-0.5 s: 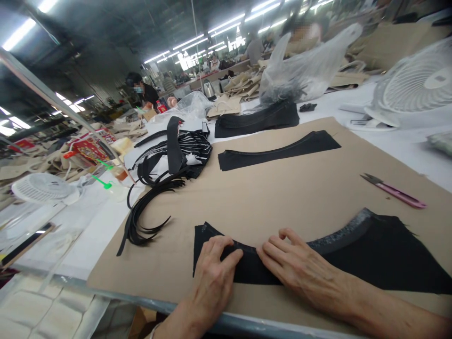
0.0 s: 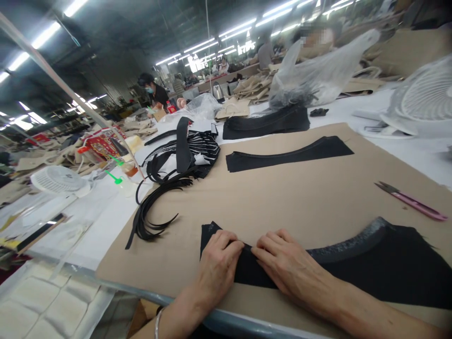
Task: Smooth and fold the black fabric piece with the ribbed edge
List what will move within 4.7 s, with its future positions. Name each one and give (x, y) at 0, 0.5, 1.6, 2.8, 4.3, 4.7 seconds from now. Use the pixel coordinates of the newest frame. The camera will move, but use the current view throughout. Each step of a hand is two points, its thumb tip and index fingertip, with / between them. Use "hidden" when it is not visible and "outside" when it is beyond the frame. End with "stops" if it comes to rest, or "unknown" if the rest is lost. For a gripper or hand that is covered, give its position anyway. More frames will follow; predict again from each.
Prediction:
left hand: (237, 248)/(244, 250) (244, 249)/(245, 250) (251, 252)/(253, 255) (249, 249)/(251, 249) (226, 264)/(239, 251) (226, 262)/(239, 251)
right hand: (260, 257)/(256, 261) (264, 258)/(258, 261) (266, 261)/(260, 263) (266, 259)/(260, 262) (257, 262)/(249, 255) (257, 257)/(246, 253)

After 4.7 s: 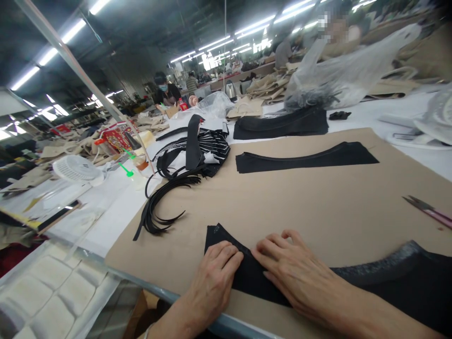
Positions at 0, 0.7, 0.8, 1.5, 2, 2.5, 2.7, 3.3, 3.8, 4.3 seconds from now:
black fabric piece with curved ribbed edge: (328, 291) (325, 290) (326, 292) (308, 287) (297, 282) (295, 286) (296, 287) (297, 286) (300, 286) (303, 289)
left hand: (232, 265)/(246, 256) (231, 267)/(246, 256) (231, 268)/(245, 257) (219, 271)/(236, 259) (266, 275)/(274, 264) (264, 270)/(279, 271) (264, 269)/(286, 270) (270, 270)/(283, 274) (264, 289)/(283, 268) (281, 298)/(284, 269)
right hand: (266, 264)/(253, 259) (272, 272)/(249, 265) (271, 257)/(251, 258) (293, 261)/(274, 247) (288, 272)/(286, 267) (300, 278)/(289, 273) (300, 275)/(292, 274) (302, 274)/(295, 278) (303, 276)/(301, 284) (304, 285)/(302, 291)

